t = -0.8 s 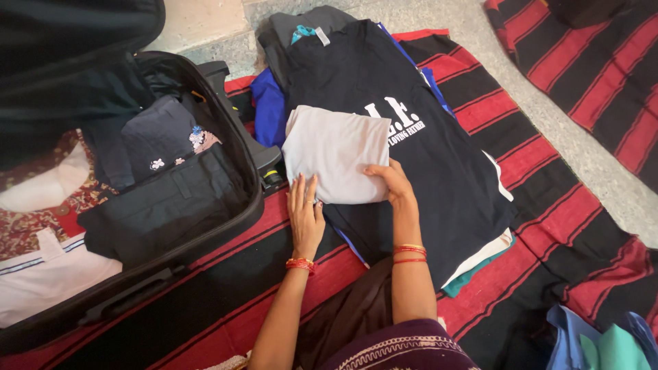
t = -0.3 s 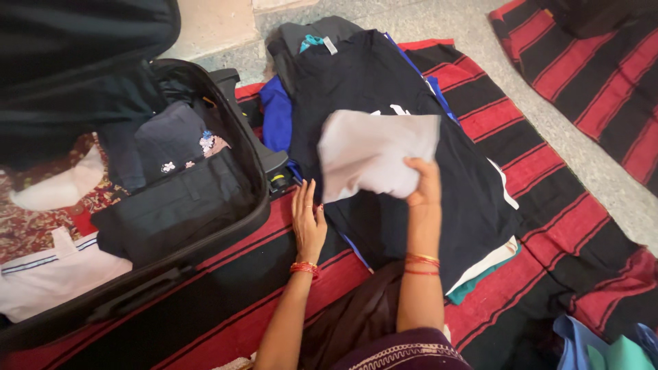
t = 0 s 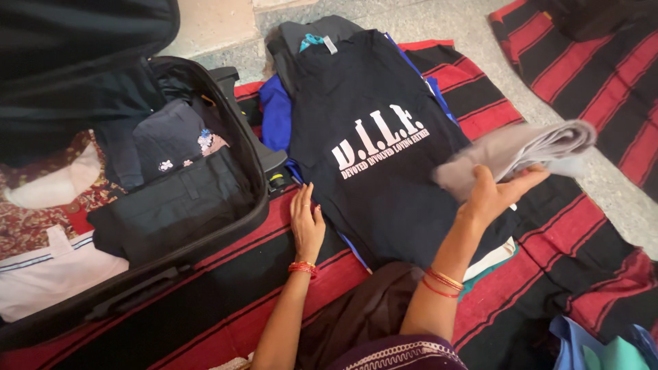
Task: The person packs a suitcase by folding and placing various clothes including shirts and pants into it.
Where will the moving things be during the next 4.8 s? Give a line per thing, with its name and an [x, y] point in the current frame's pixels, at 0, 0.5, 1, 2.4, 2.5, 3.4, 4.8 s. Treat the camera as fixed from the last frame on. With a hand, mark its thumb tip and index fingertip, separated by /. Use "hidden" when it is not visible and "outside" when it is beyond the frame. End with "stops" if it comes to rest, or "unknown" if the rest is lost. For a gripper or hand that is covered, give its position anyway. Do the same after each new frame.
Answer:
folded light grey garment: [514, 154] [380, 175] stops
left hand: [317, 207]/[310, 183] [313, 210]/[310, 190] [320, 208]/[315, 187] [323, 210]/[327, 181] [323, 210]/[326, 182] [346, 218]/[349, 197] [361, 237]/[367, 205]
right hand: [475, 165]/[524, 151] [353, 218]/[343, 199] [351, 185]/[354, 172] [344, 169]/[345, 166] [341, 175]/[342, 171] [359, 190]/[371, 151] [358, 169]/[372, 148]

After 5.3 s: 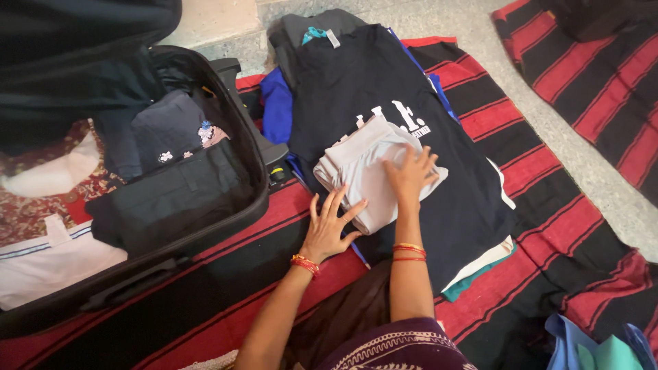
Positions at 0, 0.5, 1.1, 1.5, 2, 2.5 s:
folded light grey garment: [378, 172] [372, 171] [369, 171] [366, 172] [371, 169] [358, 170]
left hand: [361, 234]/[365, 202] [356, 230]/[367, 204] [356, 231]/[367, 203] [358, 231]/[362, 198] [356, 222]/[357, 185] [325, 214]/[322, 189]
right hand: [383, 163]/[409, 143] [409, 168]/[449, 161] [389, 171]/[414, 159] [385, 165]/[395, 147] [389, 157]/[390, 143] [384, 151]/[386, 128]

